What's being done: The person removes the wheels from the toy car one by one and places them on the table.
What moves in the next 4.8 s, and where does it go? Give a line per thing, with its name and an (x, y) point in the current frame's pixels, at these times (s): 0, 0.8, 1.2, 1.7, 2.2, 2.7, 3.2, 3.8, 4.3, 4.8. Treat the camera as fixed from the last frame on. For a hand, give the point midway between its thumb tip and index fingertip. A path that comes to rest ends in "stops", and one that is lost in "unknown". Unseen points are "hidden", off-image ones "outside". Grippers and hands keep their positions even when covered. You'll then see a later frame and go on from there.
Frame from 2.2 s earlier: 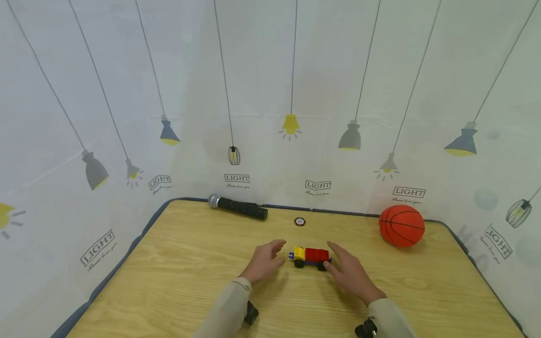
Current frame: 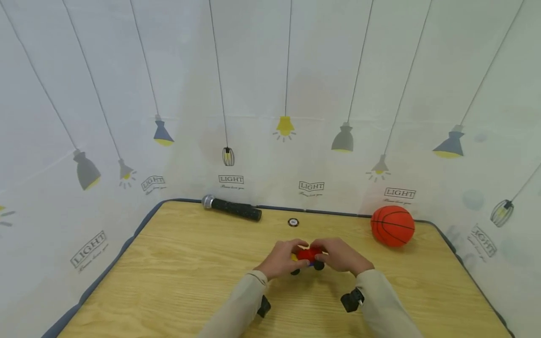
red, yellow and blue toy car: (308, 256) (300, 245) (299, 250) (300, 257) (300, 258) (293, 254) stops
small black toy wheel: (319, 266) (311, 248) (307, 239) (308, 245) (309, 247) (308, 240) (320, 246) (325, 250) stops
left hand: (309, 250) (301, 231) (302, 232) (305, 240) (304, 242) (297, 236) stops
right hand: (312, 250) (310, 233) (305, 240) (306, 247) (306, 250) (308, 238) (320, 238) (326, 244) stops

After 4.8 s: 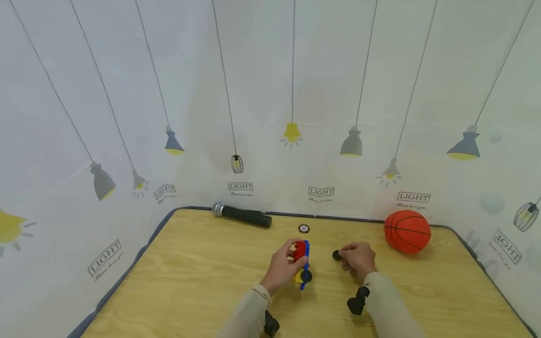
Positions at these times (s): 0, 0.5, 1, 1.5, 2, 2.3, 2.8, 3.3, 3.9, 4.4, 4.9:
red, yellow and blue toy car: (302, 263) (301, 264) (301, 263) (301, 263) (301, 262) (301, 259) (302, 259) (307, 259) (312, 258) stops
small black toy wheel: (306, 276) (306, 277) (305, 276) (306, 276) (307, 274) (306, 271) (308, 270) (313, 269) stops
left hand: (304, 244) (305, 245) (304, 245) (304, 245) (304, 244) (303, 240) (304, 240) (309, 239) (314, 240) (316, 238) (316, 235)
right hand: (337, 248) (339, 249) (341, 247) (343, 246) (336, 242) (328, 247) (316, 261) (311, 267) stops

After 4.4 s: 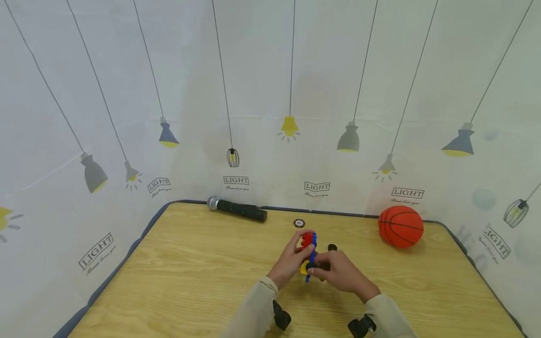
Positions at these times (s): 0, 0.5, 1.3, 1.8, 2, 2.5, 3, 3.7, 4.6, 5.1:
red, yellow and blue toy car: (309, 254) (307, 253) (308, 258) (295, 256) (291, 256) (294, 255) stops
small black toy wheel: (312, 267) (312, 265) (311, 270) (316, 257) (321, 253) (336, 248) (346, 245) (346, 248) stops
left hand: (311, 233) (311, 231) (313, 237) (300, 232) (296, 233) (296, 229) (297, 231) (299, 234) stops
right hand: (309, 267) (307, 263) (309, 270) (317, 257) (320, 252) (334, 240) (345, 240) (346, 243) (347, 244) (351, 244)

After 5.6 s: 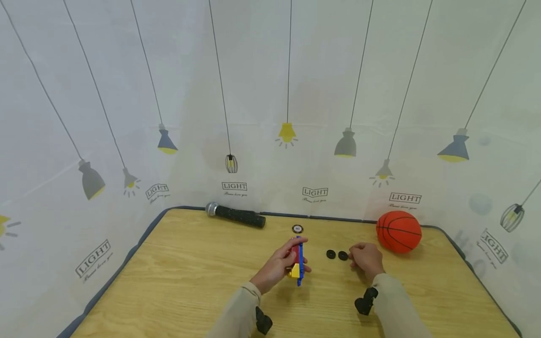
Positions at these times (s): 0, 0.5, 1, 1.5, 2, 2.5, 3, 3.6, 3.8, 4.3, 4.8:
red, yellow and blue toy car: (298, 262) (298, 262) (297, 258) (295, 256) (291, 250) (295, 251) (308, 259) (305, 258) (304, 261) (304, 265) (304, 270)
left hand: (300, 240) (301, 241) (297, 237) (296, 234) (291, 231) (290, 234) (302, 250) (309, 243) (307, 243) (311, 249) (310, 253)
right hand: (348, 246) (339, 238) (323, 234) (310, 242) (300, 254) (297, 255) (304, 249) (307, 246) (306, 250) (309, 254) (309, 258)

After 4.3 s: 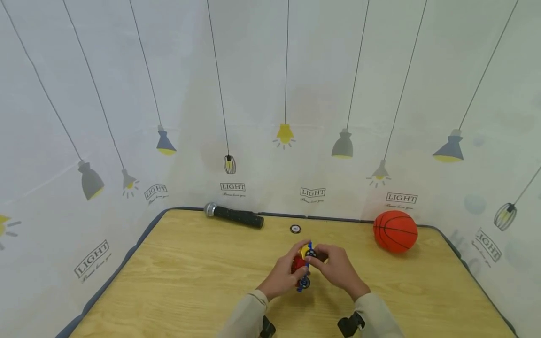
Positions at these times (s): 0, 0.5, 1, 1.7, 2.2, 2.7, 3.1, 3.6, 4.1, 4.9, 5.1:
red, yellow and blue toy car: (302, 265) (301, 269) (298, 274) (296, 266) (291, 266) (291, 267) (291, 268) (294, 269) stops
small black toy wheel: (311, 254) (309, 257) (308, 261) (318, 251) (335, 251) (347, 252) (351, 255) stops
small black toy wheel: (304, 282) (304, 285) (301, 287) (298, 281) (295, 281) (293, 282) (293, 283) (296, 284) stops
left hand: (309, 248) (308, 253) (305, 254) (302, 248) (298, 248) (296, 248) (297, 249) stops
right hand: (306, 254) (306, 258) (306, 260) (318, 246) (335, 244) (347, 247) (351, 250) (353, 252) (354, 254) (355, 247) (351, 243)

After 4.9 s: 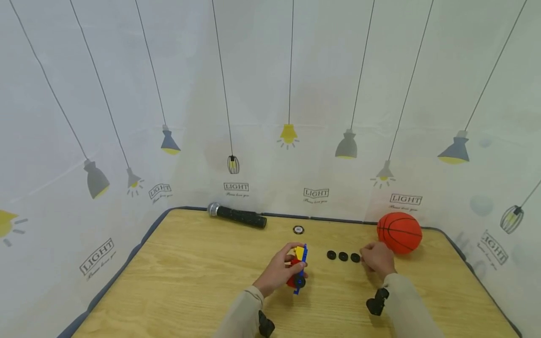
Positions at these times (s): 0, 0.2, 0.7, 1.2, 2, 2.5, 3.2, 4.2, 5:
red, yellow and blue toy car: (298, 268) (299, 267) (298, 265) (299, 265) (299, 264) (301, 263) (300, 264) (284, 261) (285, 261)
small black toy wheel: (301, 283) (301, 282) (301, 281) (302, 280) (304, 278) (305, 275) (304, 277) (341, 267) (368, 258)
left hand: (304, 248) (304, 248) (303, 247) (303, 247) (304, 245) (304, 244) (304, 246) (289, 243) (290, 242)
right hand: (358, 248) (354, 244) (343, 246) (327, 252) (305, 268) (301, 274) (298, 279) (338, 263) (367, 256)

